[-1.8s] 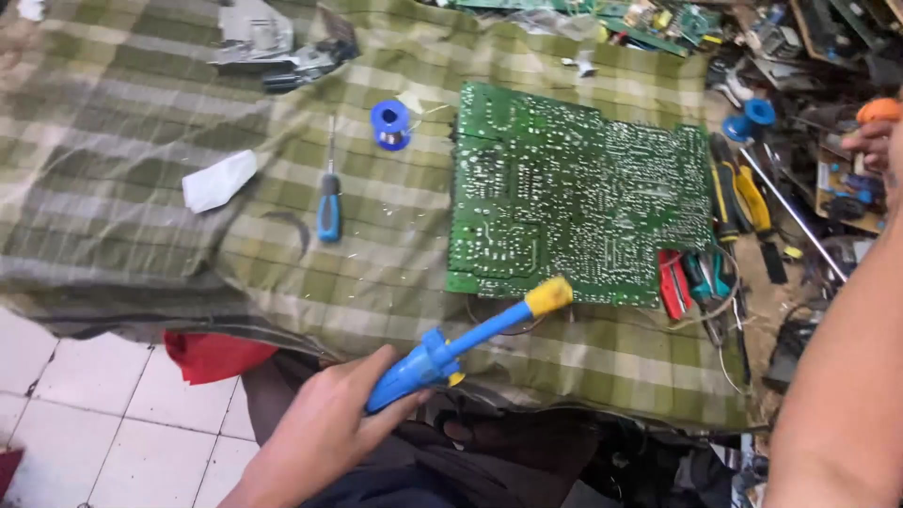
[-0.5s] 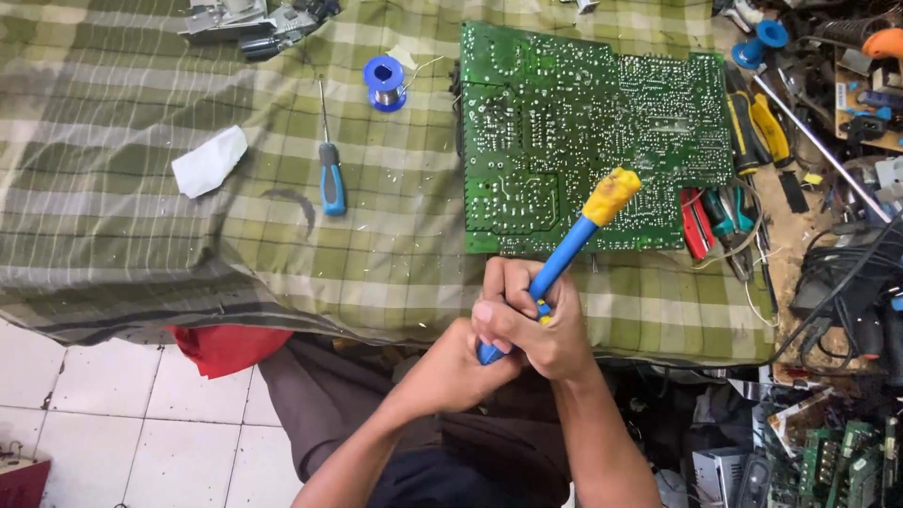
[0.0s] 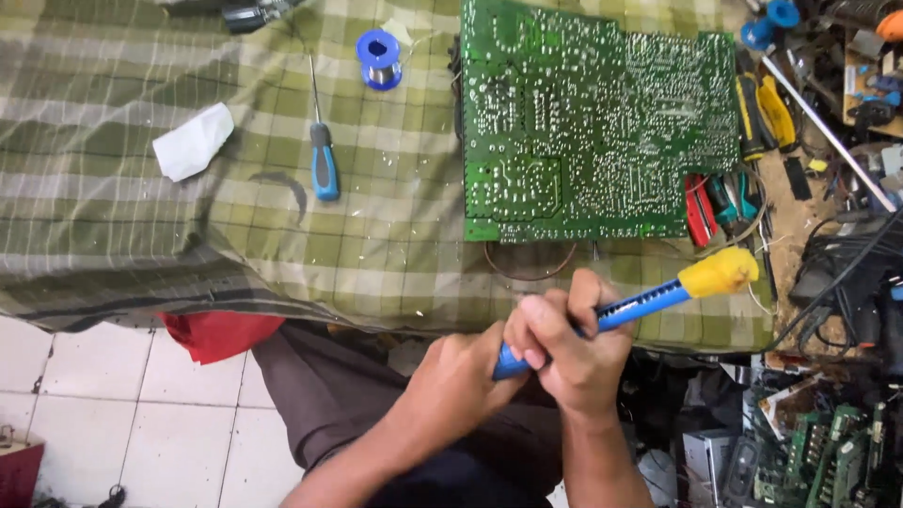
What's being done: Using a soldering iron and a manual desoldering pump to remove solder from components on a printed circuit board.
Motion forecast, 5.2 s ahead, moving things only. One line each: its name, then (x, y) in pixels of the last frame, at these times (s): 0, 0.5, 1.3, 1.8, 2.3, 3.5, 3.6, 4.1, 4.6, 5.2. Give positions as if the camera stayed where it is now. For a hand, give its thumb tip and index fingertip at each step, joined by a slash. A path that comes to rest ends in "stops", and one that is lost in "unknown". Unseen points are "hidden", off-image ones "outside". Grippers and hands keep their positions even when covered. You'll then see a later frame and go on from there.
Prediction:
blue and yellow desoldering pump: (550, 343) (572, 346) (553, 362) (509, 397) (464, 376) (520, 368) (523, 369) (518, 354) (512, 375) (506, 425)
left hand: (528, 373)/(507, 352) (548, 362)/(523, 353) (529, 379)/(512, 374) (484, 425)/(475, 405) (437, 395)/(443, 347) (492, 401)/(493, 364) (498, 407)/(496, 368) (508, 402)/(490, 374) (505, 423)/(481, 422) (484, 472)/(474, 457)
right hand: (526, 301)/(582, 331) (590, 280)/(626, 331) (565, 292)/(601, 346) (789, 272)/(766, 342) (778, 324)/(723, 334) (707, 302)/(658, 326) (687, 288)/(641, 314) (564, 348)/(532, 332) (548, 395)/(515, 346) (535, 427)/(519, 411)

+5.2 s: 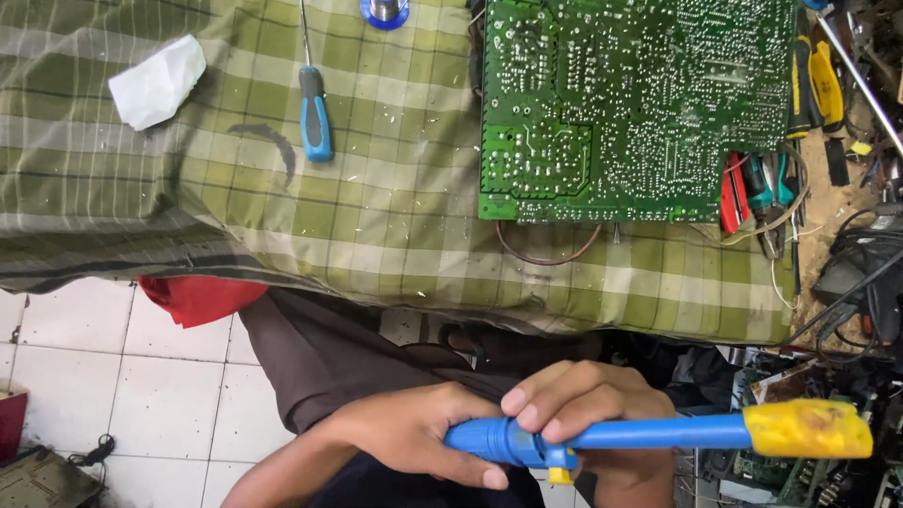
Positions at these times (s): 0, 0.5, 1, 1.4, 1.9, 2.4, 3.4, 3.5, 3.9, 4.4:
blue and yellow desoldering pump: (525, 442) (514, 430) (524, 386) (511, 413) (506, 428) (492, 424) (493, 399) (491, 397) (493, 384) (473, 373)
left hand: (496, 486)/(483, 464) (514, 477)/(462, 469) (480, 413)/(460, 380) (464, 445)/(441, 407) (472, 467)/(453, 429) (448, 466)/(430, 430) (413, 389)/(429, 388) (424, 382)/(426, 389) (429, 354)/(427, 381) (419, 363)/(424, 363)
right hand: (567, 461)/(546, 435) (544, 432)/(533, 420) (535, 438)/(551, 388) (544, 445)/(533, 418) (536, 453)/(539, 437) (520, 436)/(530, 434) (494, 420)/(511, 368) (484, 424)/(513, 367) (487, 410)/(492, 371) (460, 398)/(482, 351)

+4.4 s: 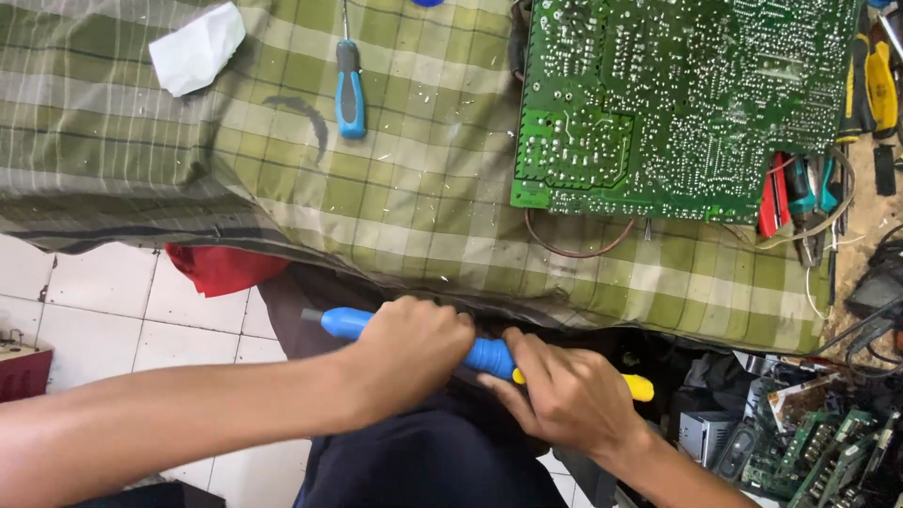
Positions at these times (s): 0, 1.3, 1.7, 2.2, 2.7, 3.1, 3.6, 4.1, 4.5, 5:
blue and yellow desoldering pump: (497, 357) (509, 373) (522, 369) (525, 408) (523, 433) (553, 432) (520, 424) (555, 440) (574, 424) (605, 354)
left hand: (442, 344)/(447, 344) (466, 332)/(462, 346) (503, 321)/(480, 333) (474, 396)/(459, 368) (481, 408)/(471, 427) (494, 376)/(492, 377) (469, 394)/(458, 404) (489, 387)/(483, 407) (514, 376)/(502, 393) (560, 377)/(533, 334)
right hand: (484, 380)/(509, 336) (519, 373)/(499, 357) (519, 379)/(509, 354) (636, 476)/(600, 445) (564, 424)/(573, 480) (670, 487)/(606, 457) (641, 474)/(584, 433) (581, 451)/(578, 467) (622, 461)/(587, 419) outside/(886, 331)

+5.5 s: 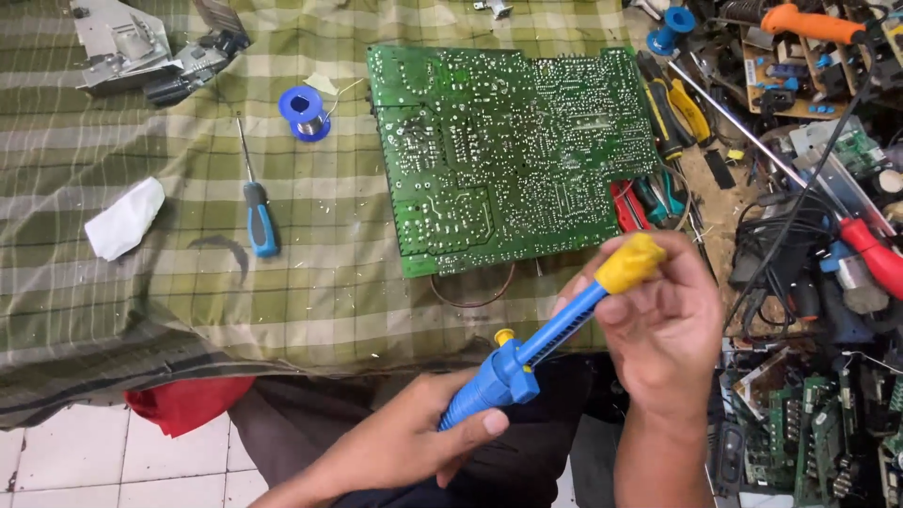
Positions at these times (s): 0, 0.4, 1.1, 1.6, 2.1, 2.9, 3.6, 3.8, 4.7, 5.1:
blue and yellow desoldering pump: (505, 378) (497, 389) (490, 402) (479, 396) (333, 365) (267, 153) outside outside outside outside
orange-handled soldering iron: (783, 18) (783, 18) (783, 18) (783, 18) (783, 18) (737, 108) (625, 159) (631, 159) (573, 215) (592, 187)
left hand: (507, 420)/(490, 429) (501, 435)/(496, 440) (498, 434)/(495, 367) (487, 427)/(484, 354) (306, 338)/(370, 401) (187, 194)/(335, 165) outside outside (220, 7)/outside outside
right hand: (601, 308)/(627, 252) (579, 303)/(593, 251) (609, 302)/(645, 223) (586, 292)/(626, 221) (787, 78)/(796, 67) (758, 121)/(777, 131) (634, 175)/(651, 171) (639, 181)/(658, 176) (584, 232)/(596, 231) (605, 203)/(620, 204)

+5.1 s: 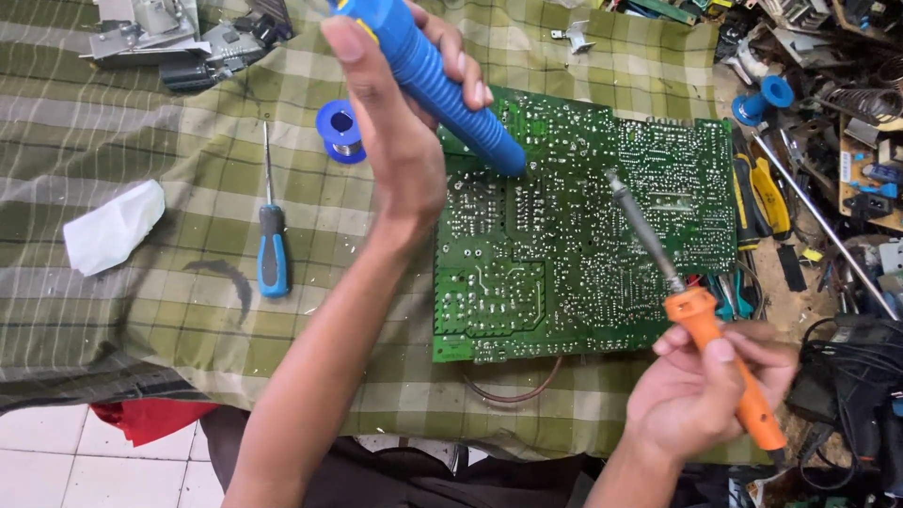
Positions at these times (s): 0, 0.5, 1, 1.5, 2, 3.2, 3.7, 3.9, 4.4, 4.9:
blue and yellow desoldering pump: (384, 23) (362, 24) (445, 27) (443, 40) (459, 90) (438, 92) (429, 101) (426, 101) (409, 100) (421, 100)
orange-handled soldering iron: (693, 310) (697, 313) (711, 316) (691, 313) (672, 313) (673, 312) (662, 311) (658, 312) (669, 303) (668, 303)
left hand: (338, 48)/(439, 38) (299, 52)/(421, 24) (395, 48)/(480, 59) (396, 44)/(483, 62) (420, 63)/(486, 100) (385, 86)/(459, 106) (366, 79)/(429, 85) (363, 76)/(422, 82) (349, 87)/(434, 100) (350, 86)/(441, 104)
right hand: (717, 345)/(733, 348) (714, 350)/(727, 357) (715, 355)/(726, 362) (706, 351)/(723, 359) (694, 353)/(714, 357) (696, 352)/(715, 359) (689, 351)/(710, 359) stops

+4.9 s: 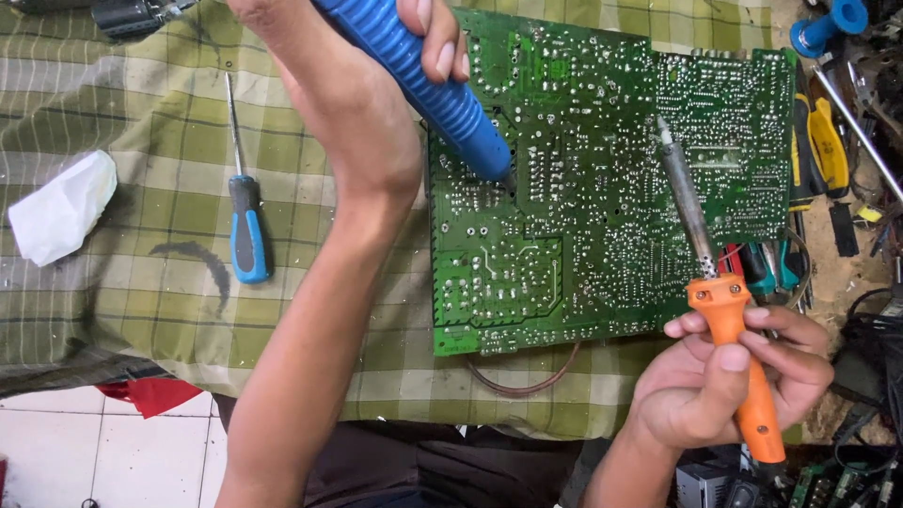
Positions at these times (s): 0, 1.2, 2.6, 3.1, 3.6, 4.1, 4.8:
blue and yellow desoldering pump: (374, 23) (359, 12) outside outside outside outside hidden
orange-handled soldering iron: (718, 298) (658, 291) (647, 291) (654, 300) (650, 297) (648, 296) (733, 333)
left hand: outside/(411, 30) outside unknown
right hand: (735, 345)/(753, 351) (676, 331)/(696, 337) (654, 334)/(665, 339) (666, 342)/(671, 350) (660, 336)/(666, 344) (653, 337)/(665, 346) (723, 385)/(733, 375)

